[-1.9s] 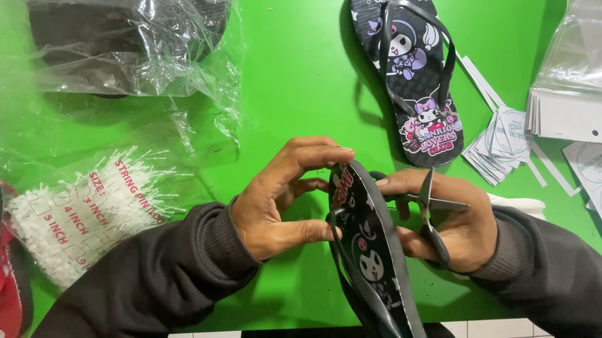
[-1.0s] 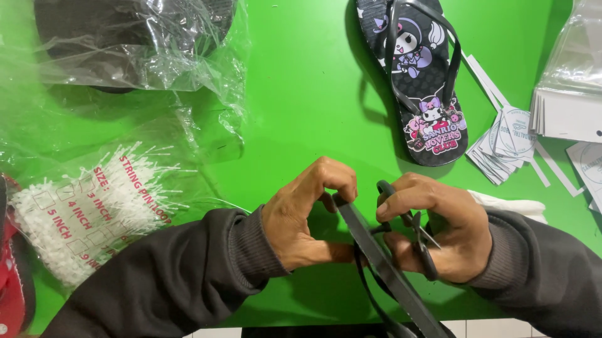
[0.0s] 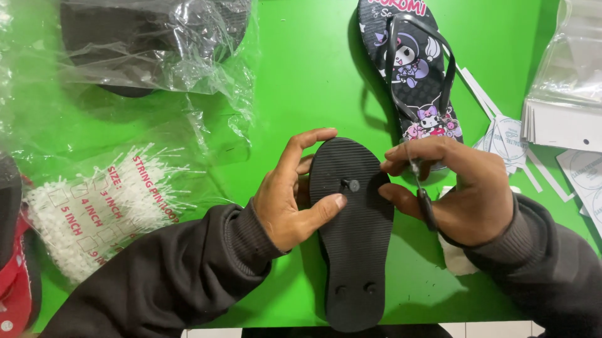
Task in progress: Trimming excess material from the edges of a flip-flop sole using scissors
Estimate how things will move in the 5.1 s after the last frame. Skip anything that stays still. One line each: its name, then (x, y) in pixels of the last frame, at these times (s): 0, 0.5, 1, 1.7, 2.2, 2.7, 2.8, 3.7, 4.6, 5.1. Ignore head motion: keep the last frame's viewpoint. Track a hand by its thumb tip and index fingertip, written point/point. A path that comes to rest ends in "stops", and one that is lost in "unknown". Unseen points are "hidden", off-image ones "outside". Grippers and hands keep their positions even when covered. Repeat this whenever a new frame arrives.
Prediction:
black flip-flop with cartoon print: (355, 235) (347, 239) (343, 239) (336, 243) (331, 242) (330, 237) (330, 237) (327, 242) stops
black-handled scissors: (421, 192) (396, 203) (399, 203) (389, 185) (390, 186) (387, 183) (386, 183) (370, 187) stops
left hand: (341, 198)/(334, 134) (345, 187)/(331, 148) (334, 175)/(325, 149) (333, 174)/(326, 169) (329, 183)/(335, 176) (327, 174)/(329, 172) (324, 171)/(324, 171) (317, 168)/(312, 168) stops
right hand: (379, 190)/(394, 160) (362, 210)/(378, 177) (368, 223)/(381, 178) (410, 186)/(394, 164) (404, 207)/(397, 171) (395, 203)/(398, 168) (398, 201)/(397, 170) (373, 202)/(376, 166) (378, 202)/(378, 176) (378, 204)/(378, 177)

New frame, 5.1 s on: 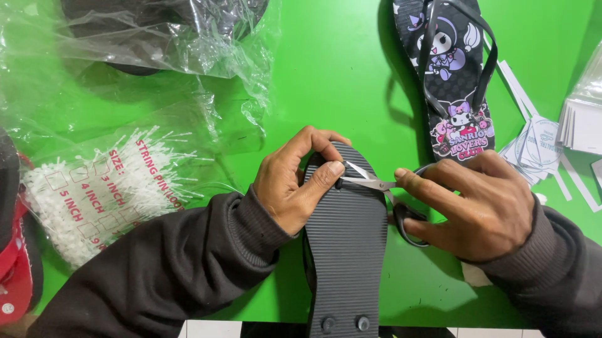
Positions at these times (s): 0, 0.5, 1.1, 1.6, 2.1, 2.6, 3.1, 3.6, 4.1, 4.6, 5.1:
black-handled scissors: (391, 189) (392, 190) (394, 190) (394, 187) (397, 186) (396, 187) (395, 191) (403, 198) (406, 187) stops
right hand: (398, 205)/(401, 177) (399, 210)/(402, 180) (402, 206)/(404, 181) (405, 203)/(403, 176) (414, 199)/(403, 173) (406, 199)/(405, 178) (401, 218)/(401, 184) (409, 236)/(399, 183) (415, 202)/(414, 176) (418, 201)/(412, 181) (415, 200)/(411, 181)

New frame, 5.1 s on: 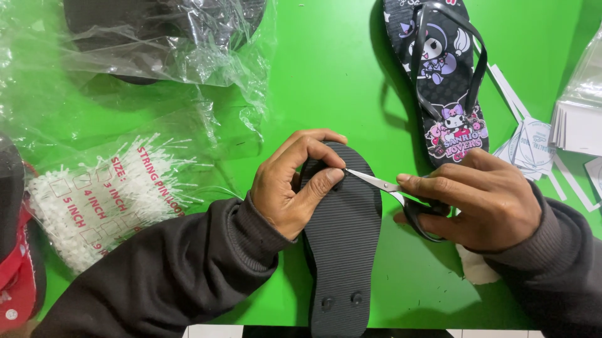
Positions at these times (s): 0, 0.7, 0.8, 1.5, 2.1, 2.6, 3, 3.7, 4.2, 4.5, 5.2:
black flip-flop with cartoon print: (342, 241) (344, 240) (347, 238) (345, 234) (361, 203) (372, 204) (376, 205) (374, 203) (370, 221) (366, 221) (371, 227)
black-handled scissors: (397, 192) (399, 187) (402, 184) (395, 196) (418, 238) (402, 250) (400, 250) (394, 230) (428, 238) stops
left hand: (338, 167)/(338, 167) (337, 166)/(338, 164) (331, 163)/(337, 158) (314, 177)/(335, 151) (322, 197)/(322, 143) (336, 220)/(329, 163) (336, 223)/(333, 174) (324, 212)/(326, 157) (326, 213)/(330, 159) (325, 214)/(329, 160) (330, 226)/(337, 163)
right hand: (408, 202)/(404, 183) (409, 200)/(405, 179) (405, 207)/(409, 176) (409, 216)/(400, 186) (450, 292)/(392, 255) (433, 293)/(381, 273) (416, 289)/(376, 275) (375, 273)/(390, 228) (418, 286)/(417, 238) (418, 280)/(403, 252) (419, 277)/(410, 253)

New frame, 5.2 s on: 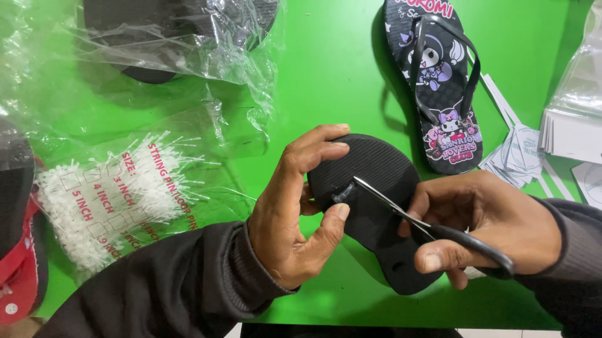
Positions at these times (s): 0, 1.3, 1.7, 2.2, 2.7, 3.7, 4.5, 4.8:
black flip-flop with cartoon print: (376, 211) (373, 202) (374, 203) (373, 202) (373, 202) (358, 192) (352, 162) (357, 161)
black-handled scissors: (423, 228) (426, 224) (422, 230) (417, 223) (414, 221) (458, 187) (435, 194) (436, 195)
left hand: (337, 211)/(345, 151) (327, 192)/(333, 142) (332, 198)/(337, 147) (333, 198)/(335, 145) (332, 198)/(335, 145) (317, 159)/(297, 113) (333, 157)/(315, 104) (345, 171)/(321, 117)
right hand: (419, 262)/(410, 244) (409, 276)/(423, 213) (423, 271)/(413, 243) (424, 258)/(407, 240) (412, 252)/(404, 234) (441, 229)/(439, 177) (434, 219)/(435, 174) (424, 223)/(433, 176)

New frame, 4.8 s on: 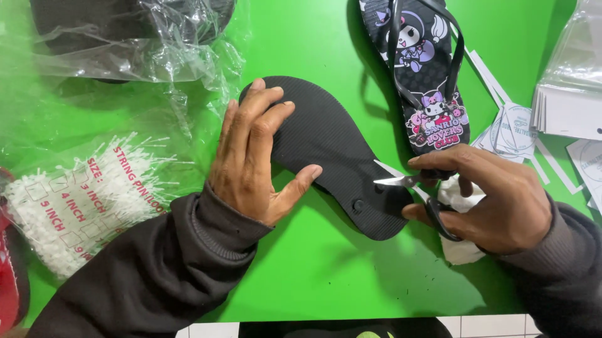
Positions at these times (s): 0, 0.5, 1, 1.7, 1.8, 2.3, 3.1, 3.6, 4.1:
black flip-flop with cartoon print: (329, 155) (331, 158) (332, 158) (313, 167) stops
black-handled scissors: (419, 185) (388, 238) (397, 241) (428, 212) (437, 186) (428, 185) stops
left hand: (318, 166)/(290, 109) (330, 179)/(286, 95) (333, 185)/(287, 91) (335, 204)/(320, 124) (326, 205)/(322, 130) (337, 207)/(332, 140) stops
right hand: (408, 214)/(415, 164) (374, 254)/(385, 206) (386, 254)/(394, 212) (428, 230)/(429, 184) (437, 212)/(439, 164) (436, 194)/(435, 172) (433, 197)/(431, 173) (443, 194)/(428, 173) (438, 190)/(428, 172)

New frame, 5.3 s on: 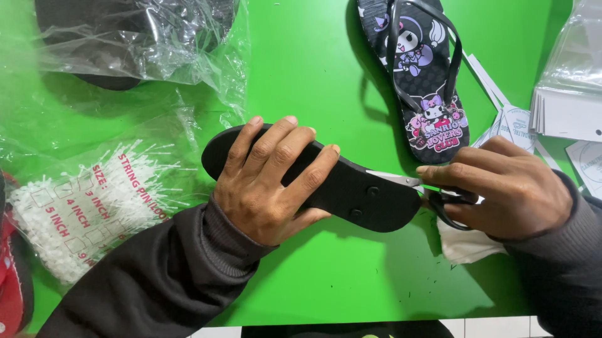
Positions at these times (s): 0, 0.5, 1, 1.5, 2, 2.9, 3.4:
black-handled scissors: (423, 185) (440, 181) (440, 186) (440, 190) (439, 186) (434, 182) (453, 172)
left hand: (337, 217)/(332, 147) (341, 196)/(315, 138) (337, 188)/(317, 147) (338, 189)/(320, 147) (337, 190)/(321, 147) (342, 195)/(322, 144) (332, 190)/(307, 165)
right hand: (442, 194)/(424, 174) (447, 201)/(443, 165) (445, 195)/(446, 168) (443, 207)/(443, 176) (446, 195)/(445, 169) (434, 192)/(439, 167) (435, 202)/(450, 153)

